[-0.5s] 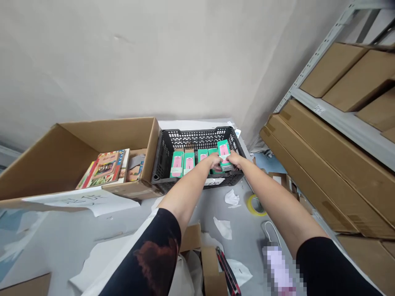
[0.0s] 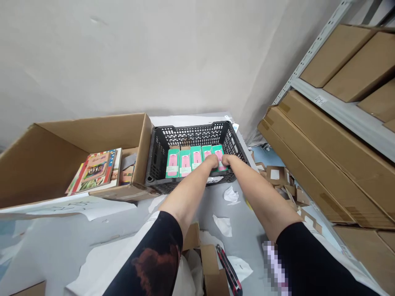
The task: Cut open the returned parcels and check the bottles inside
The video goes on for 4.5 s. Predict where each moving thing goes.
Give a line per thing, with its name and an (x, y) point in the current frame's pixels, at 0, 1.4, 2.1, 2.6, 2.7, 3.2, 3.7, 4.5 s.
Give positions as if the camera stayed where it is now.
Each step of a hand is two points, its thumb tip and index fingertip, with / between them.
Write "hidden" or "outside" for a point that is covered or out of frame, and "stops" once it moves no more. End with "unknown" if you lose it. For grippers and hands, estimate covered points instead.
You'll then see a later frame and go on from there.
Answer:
open cardboard box with white packing paper: (199, 263) (264, 182) hidden hidden hidden hidden hidden hidden
cardboard parcel with yellow tape and white labels: (31, 290) (31, 290) (31, 290) (31, 290) outside (87, 260) (170, 222) (177, 229)
left hand: (221, 162)/(220, 160) (206, 286)/(211, 233) outside/(181, 289) outside outside outside unknown
right hand: (214, 159)/(216, 155) outside outside/(250, 265) outside outside outside outside outside/(179, 291)

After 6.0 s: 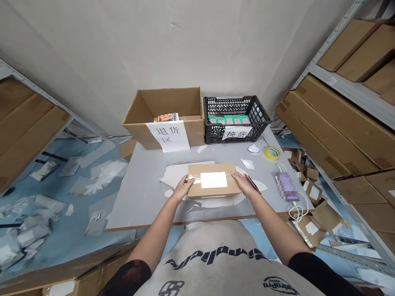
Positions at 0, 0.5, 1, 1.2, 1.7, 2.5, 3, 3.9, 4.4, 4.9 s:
cardboard parcel with yellow tape and white labels: (214, 180) (212, 178) (213, 177) (215, 172) (208, 172) (215, 173) (219, 172) (211, 181) (210, 179) (211, 176)
left hand: (194, 179)/(192, 176) (195, 184)/(190, 177) (194, 180)/(194, 179) (197, 178)/(197, 177) (192, 174)/(191, 168) (199, 172)/(203, 172) (206, 171)/(205, 165) (197, 177)/(197, 170) (197, 174)/(187, 164) (197, 174)/(191, 163)

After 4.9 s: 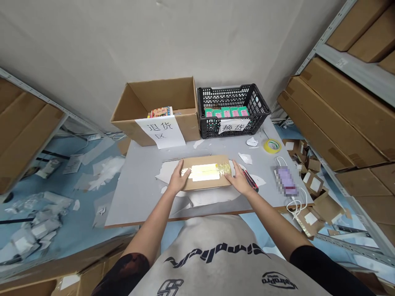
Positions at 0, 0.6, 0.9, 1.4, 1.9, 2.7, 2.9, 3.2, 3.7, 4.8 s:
red and black utility knife: (251, 180) (250, 180) (250, 180) (230, 172) (221, 180) (243, 170) (250, 173) (249, 171) (249, 169) (250, 174)
left hand: (191, 171)/(184, 160) (209, 182)/(205, 166) (217, 183)/(210, 165) (188, 179)/(184, 171) (184, 185)/(180, 175) (214, 178)/(211, 164) (224, 188)/(225, 159) (222, 189)/(224, 159) (220, 188)/(228, 158) (224, 186)/(224, 158)
right hand: (226, 174)/(231, 161) (252, 187)/(256, 184) (251, 189)/(252, 185) (232, 175)/(232, 176) (224, 183)/(225, 176) (244, 172)/(244, 173) (247, 169)/(247, 172) (244, 170)/(239, 164) (243, 168)/(237, 162) (244, 172)/(237, 167)

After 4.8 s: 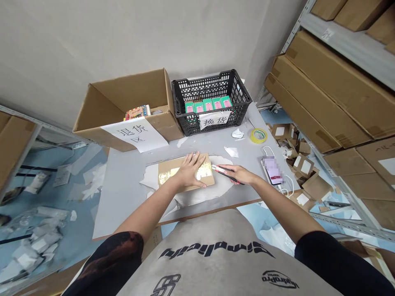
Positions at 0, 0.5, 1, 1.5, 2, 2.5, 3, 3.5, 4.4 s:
cardboard parcel with yellow tape and white labels: (186, 173) (186, 173) (185, 173) (184, 176) (185, 174) (178, 178) (183, 174) stops
red and black utility knife: (228, 173) (231, 178) (229, 187) (217, 166) (211, 172) (212, 174) (224, 172) (227, 169) (224, 163)
left hand: (205, 188)/(204, 157) (204, 188)/(206, 158) (205, 188)/(206, 157) (172, 189)/(162, 177) (169, 183)/(173, 174) (193, 179)/(184, 158) (193, 191)/(201, 160) unknown
right hand: (223, 171)/(218, 165) (224, 176)/(219, 169) (226, 185)/(222, 177) (214, 161)/(214, 163) (204, 168)/(208, 170) (211, 168)/(213, 171) (218, 168)/(219, 170) (220, 165)/(219, 167) (218, 162)/(218, 165)

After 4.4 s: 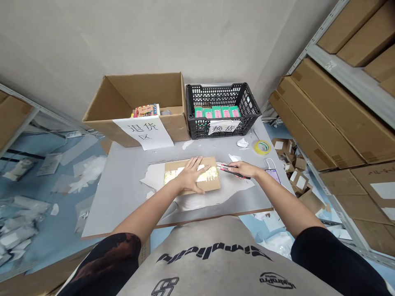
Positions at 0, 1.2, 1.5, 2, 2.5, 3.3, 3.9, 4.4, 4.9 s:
red and black utility knife: (233, 170) (231, 172) (223, 174) (200, 176) (182, 175) (183, 173) (180, 175) (185, 176) (194, 176)
left hand: (202, 193)/(209, 166) (195, 190)/(191, 168) (172, 184)/(167, 179) (173, 185)/(170, 182) (175, 197)/(176, 191) (174, 190)/(170, 185) (175, 185)/(170, 186) (172, 183)/(170, 187) (172, 183)/(171, 187)
right hand: (227, 169)/(225, 171) (229, 170)/(229, 169) (220, 172)/(221, 172) (203, 179)/(202, 176) (183, 178)/(183, 173) (184, 175)/(184, 172) (182, 177)/(184, 174) (186, 179)/(188, 175) (201, 179)/(199, 176)

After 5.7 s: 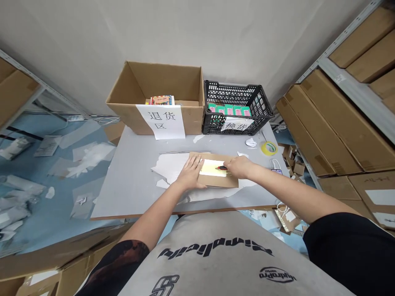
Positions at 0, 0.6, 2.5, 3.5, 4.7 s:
red and black utility knife: (226, 168) (241, 170) (242, 153) (224, 153) (229, 165)
left hand: (206, 188)/(205, 161) (205, 188)/(207, 163) (199, 183)/(193, 180) (200, 168)/(186, 159) (192, 157)/(186, 149)

